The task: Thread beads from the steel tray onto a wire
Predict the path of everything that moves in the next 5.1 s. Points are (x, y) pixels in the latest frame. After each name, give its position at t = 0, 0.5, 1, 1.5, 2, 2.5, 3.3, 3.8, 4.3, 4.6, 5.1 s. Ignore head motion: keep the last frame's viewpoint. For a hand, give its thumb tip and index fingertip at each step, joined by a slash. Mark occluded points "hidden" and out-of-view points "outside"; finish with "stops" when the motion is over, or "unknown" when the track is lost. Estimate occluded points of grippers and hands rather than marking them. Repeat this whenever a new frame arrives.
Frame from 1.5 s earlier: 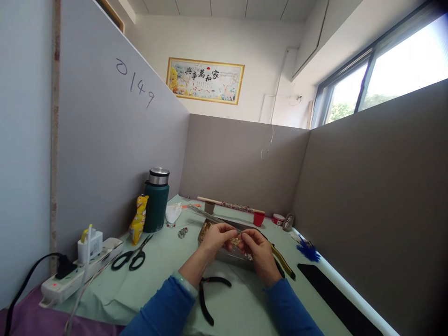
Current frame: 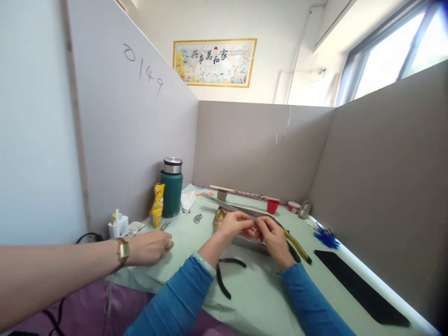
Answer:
black-handled pliers: (222, 264) (222, 264) (222, 264) (222, 264) (222, 264) (222, 264) (222, 264) (222, 263) (225, 261) (250, 249) (253, 229)
thin beading wire: (255, 221) (253, 218) (253, 218) (255, 220) (253, 221) (253, 218) (238, 211) (235, 204) (234, 203) (232, 201) (240, 208)
left hand: (257, 222)/(253, 222) (253, 216)/(253, 221) (253, 218)/(252, 220) (256, 221)/(255, 226) (256, 221)/(254, 227) (253, 217)/(253, 218) (237, 206)/(233, 205) (235, 202)/(234, 202) (235, 202)/(232, 201) (232, 199)/(230, 199) (241, 208)/(238, 207)
right hand: (258, 220)/(255, 225) (257, 220)/(254, 227) (255, 221)/(253, 227) (257, 220)/(256, 224) (256, 221)/(255, 224) (258, 219)/(256, 222) (244, 235)/(246, 243) (228, 277)/(221, 263) (227, 267)/(227, 263) (250, 242)/(244, 243) (252, 229)/(246, 229)

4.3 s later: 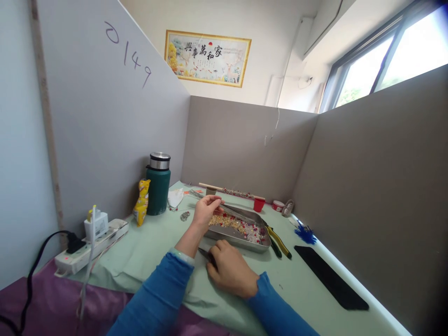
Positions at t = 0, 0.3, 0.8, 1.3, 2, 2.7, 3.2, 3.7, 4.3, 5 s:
black-handled pliers: (211, 259) (235, 246) (239, 227) (236, 223) (237, 222) (236, 221) (236, 221) (237, 221) (236, 221) (239, 229)
thin beading wire: (222, 201) (220, 199) (227, 206) (231, 207) stops
left hand: (222, 200)/(220, 199) (220, 197)/(218, 197) (229, 206)/(226, 205) (232, 207)/(229, 205) (231, 208)/(232, 207) stops
right hand: (212, 264)/(212, 260) (236, 240)/(229, 241) (238, 226)/(233, 226) (235, 226)/(232, 229) (236, 225)/(233, 230) (235, 225)/(232, 229) (236, 226)/(233, 233) (236, 225)/(234, 233) (235, 226)/(232, 231) (240, 226)/(233, 232)

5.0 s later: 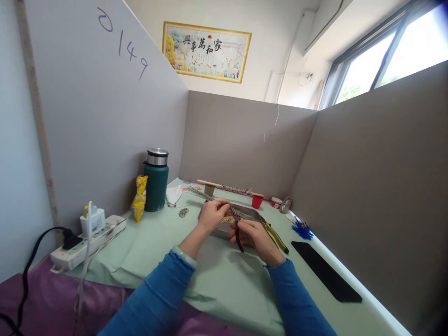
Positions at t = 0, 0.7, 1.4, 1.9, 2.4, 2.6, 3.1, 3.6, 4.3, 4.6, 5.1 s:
black-handled pliers: (237, 225) (236, 222) (235, 220) (235, 220) (234, 219) (234, 219) (231, 227) (211, 250) (215, 255) stops
thin beading wire: (230, 205) (230, 205) (229, 205) (229, 205) (228, 205) (228, 206) (219, 198) (223, 200) (234, 207) (246, 207) (247, 216)
left hand: (229, 205)/(231, 205) (229, 204)/(228, 204) (230, 205)/(228, 205) (230, 206)/(227, 205) (230, 206)/(227, 206) (230, 206)/(227, 206) (219, 196)/(216, 196) (224, 199)/(221, 199) (233, 204)/(232, 206) (243, 212)/(252, 208) (245, 221)/(241, 216)
right hand: (238, 222)/(231, 228) (238, 224)/(233, 230) (235, 225)/(234, 234) (236, 226)/(236, 235) (234, 225)/(235, 235) (235, 225)/(234, 235) (231, 232)/(230, 237) (210, 252)/(211, 251) (240, 209)/(235, 212) (255, 205)/(254, 206) (255, 208)/(258, 209)

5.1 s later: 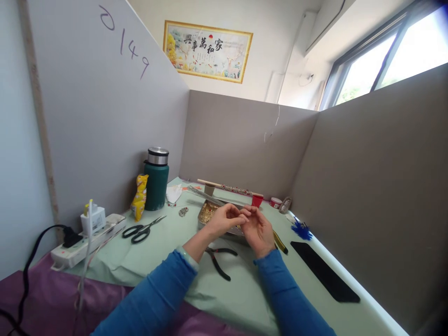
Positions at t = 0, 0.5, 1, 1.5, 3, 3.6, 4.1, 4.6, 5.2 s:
thin beading wire: (246, 216) (242, 214) (236, 212) (237, 211) (237, 211) (236, 222) (236, 228) (239, 230) (225, 203)
left hand: (245, 220)/(240, 215) (241, 217)/(241, 209) (236, 210)/(236, 212) (238, 211)/(237, 215) (238, 210)/(239, 215) (236, 220)/(233, 224) (233, 227)/(230, 230) (231, 231)/(224, 239) (226, 201)/(228, 207)
right hand: (255, 208)/(257, 209) (244, 210)/(239, 213) (240, 211)/(238, 215) (241, 211)/(240, 215) (243, 211)/(240, 215) (246, 257)/(247, 259) (252, 245)/(251, 250) (272, 241)/(272, 248) (211, 266)/(216, 261)

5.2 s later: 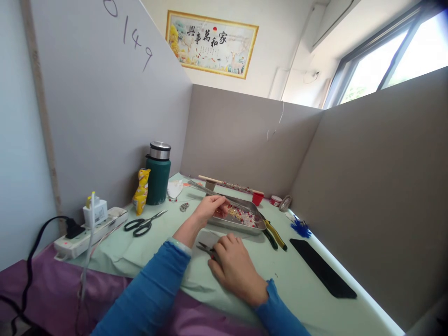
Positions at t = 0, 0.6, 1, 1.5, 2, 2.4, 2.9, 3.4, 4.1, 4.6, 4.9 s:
black-handled pliers: (212, 253) (225, 268) (250, 232) (241, 218) (241, 217) (241, 219) (240, 220) (238, 221) (241, 219) (235, 224) (239, 224)
thin beading wire: (226, 200) (229, 200) (231, 206) (232, 208) (233, 209) (233, 209) (232, 210) (231, 209) (233, 208) (230, 211) (228, 207)
left hand: (227, 197)/(229, 203) (229, 202)/(233, 201) (232, 205)/(234, 207) (232, 208)/(234, 207) (233, 209)/(235, 210) (233, 209)/(235, 210) (231, 209)/(232, 214) (229, 209)/(232, 208) (232, 207)/(235, 208) (228, 210)/(228, 215) (227, 205)/(228, 213)
right hand: (212, 261)/(216, 256) (228, 271)/(225, 273) (252, 219)/(242, 227) (240, 217)/(237, 220) (239, 218)/(236, 221) (239, 218)/(237, 223) (239, 219)/(238, 225) (238, 221)/(239, 224) (240, 219)/(237, 225) (234, 225)/(235, 229) (237, 223)/(235, 227)

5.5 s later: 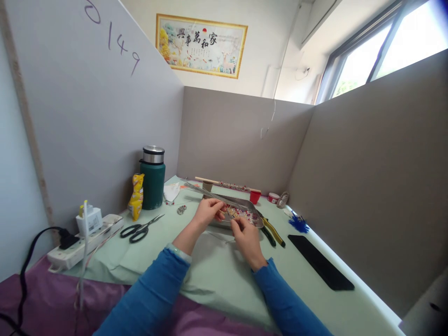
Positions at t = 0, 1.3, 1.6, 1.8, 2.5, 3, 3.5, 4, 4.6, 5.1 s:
black-handled pliers: (237, 223) (228, 226) (237, 224) (233, 229) (227, 248) (225, 246) (225, 253) (240, 225) (237, 228) (230, 232)
thin beading wire: (225, 204) (226, 213) (222, 202) (220, 202) (231, 214) (226, 208) (226, 206) (224, 205) (225, 205) (227, 208)
left hand: (225, 203)/(227, 207) (224, 215)/(223, 220) (222, 202)/(225, 206) (220, 201)/(222, 203) (233, 213)/(234, 215) (227, 208)/(226, 209) (227, 206)/(227, 209) (226, 204)/(227, 208) (226, 204)/(225, 206) (229, 206)/(228, 209)
right hand: (234, 220)/(231, 225) (230, 228)/(231, 230) (234, 221)/(231, 226) (230, 229)/(229, 231) (233, 220)/(232, 224) (220, 247)/(224, 247) (225, 255)/(223, 252) (247, 216)/(239, 222) (238, 221)/(232, 225) (230, 226)/(227, 232)

